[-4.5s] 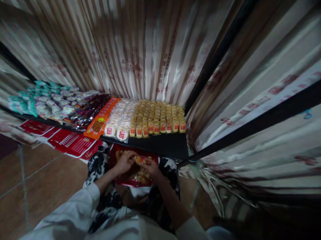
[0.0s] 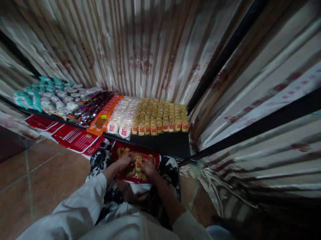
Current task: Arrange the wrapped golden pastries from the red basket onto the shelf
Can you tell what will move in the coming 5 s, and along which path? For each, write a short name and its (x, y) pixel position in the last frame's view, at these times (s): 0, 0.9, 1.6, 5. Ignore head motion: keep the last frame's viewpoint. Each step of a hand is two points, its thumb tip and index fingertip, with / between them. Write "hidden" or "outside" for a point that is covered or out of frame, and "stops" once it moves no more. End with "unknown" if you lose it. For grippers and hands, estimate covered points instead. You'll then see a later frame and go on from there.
wrapped golden pastry with red label: (138, 163) (166, 139) (160, 129) (160, 131)
left hand: (138, 158)/(135, 159) (159, 139)/(161, 135) (157, 139)/(161, 134) unknown
right hand: (137, 160)/(138, 161) (168, 140)/(168, 136) (163, 132)/(163, 131) unknown

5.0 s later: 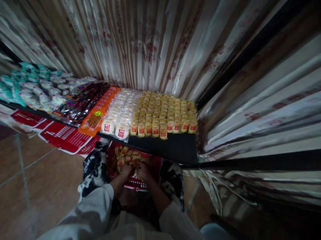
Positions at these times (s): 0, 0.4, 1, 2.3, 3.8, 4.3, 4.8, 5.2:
wrapped golden pastry with red label: hidden (138, 165) (159, 150) (170, 132) stops
wrapped golden pastry with red label: hidden hidden hidden hidden hidden (130, 162) (136, 162) (154, 155)

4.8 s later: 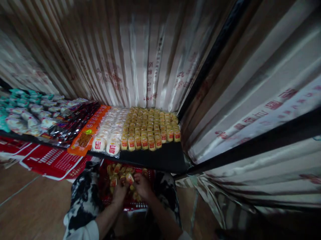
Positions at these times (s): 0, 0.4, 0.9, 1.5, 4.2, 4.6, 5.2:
wrapped golden pastry with red label: (129, 179) (147, 169) (168, 145) (164, 138) stops
wrapped golden pastry with red label: hidden hidden hidden hidden hidden (131, 179) (143, 173)
left hand: (129, 182)/(127, 180) (148, 170)/(145, 167) (164, 151)/(165, 143) (164, 149)/(166, 142) unknown
right hand: (132, 183)/(131, 179) (151, 173)/(149, 166) (170, 148)/(171, 144) (168, 142)/(168, 138) unknown

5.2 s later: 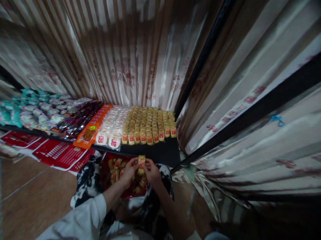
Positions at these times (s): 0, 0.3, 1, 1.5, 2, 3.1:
wrapped golden pastry with red label: (141, 163) (153, 154) (170, 135) stops
left hand: (142, 165)/(141, 160) (154, 156)/(154, 150) (169, 142)/(170, 138) stops
right hand: (143, 164)/(143, 161) (155, 157)/(156, 151) (172, 139)/(173, 134) (171, 139)/(172, 136) unknown

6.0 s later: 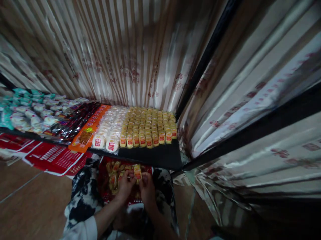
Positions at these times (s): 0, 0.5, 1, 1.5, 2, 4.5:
wrapped golden pastry with red label: (137, 173) (149, 156) (137, 146) (136, 143) (135, 142) (136, 145)
left hand: (135, 177)/(134, 174) (149, 160)/(147, 157) (135, 149)/(134, 146) (134, 147)/(133, 142) (133, 145)/(132, 143) (133, 174)/(133, 171)
right hand: (140, 179)/(141, 175) (154, 162)/(153, 158) (142, 155)/(140, 148) (143, 153)/(140, 146) (141, 154)/(137, 145) (138, 177)/(136, 171)

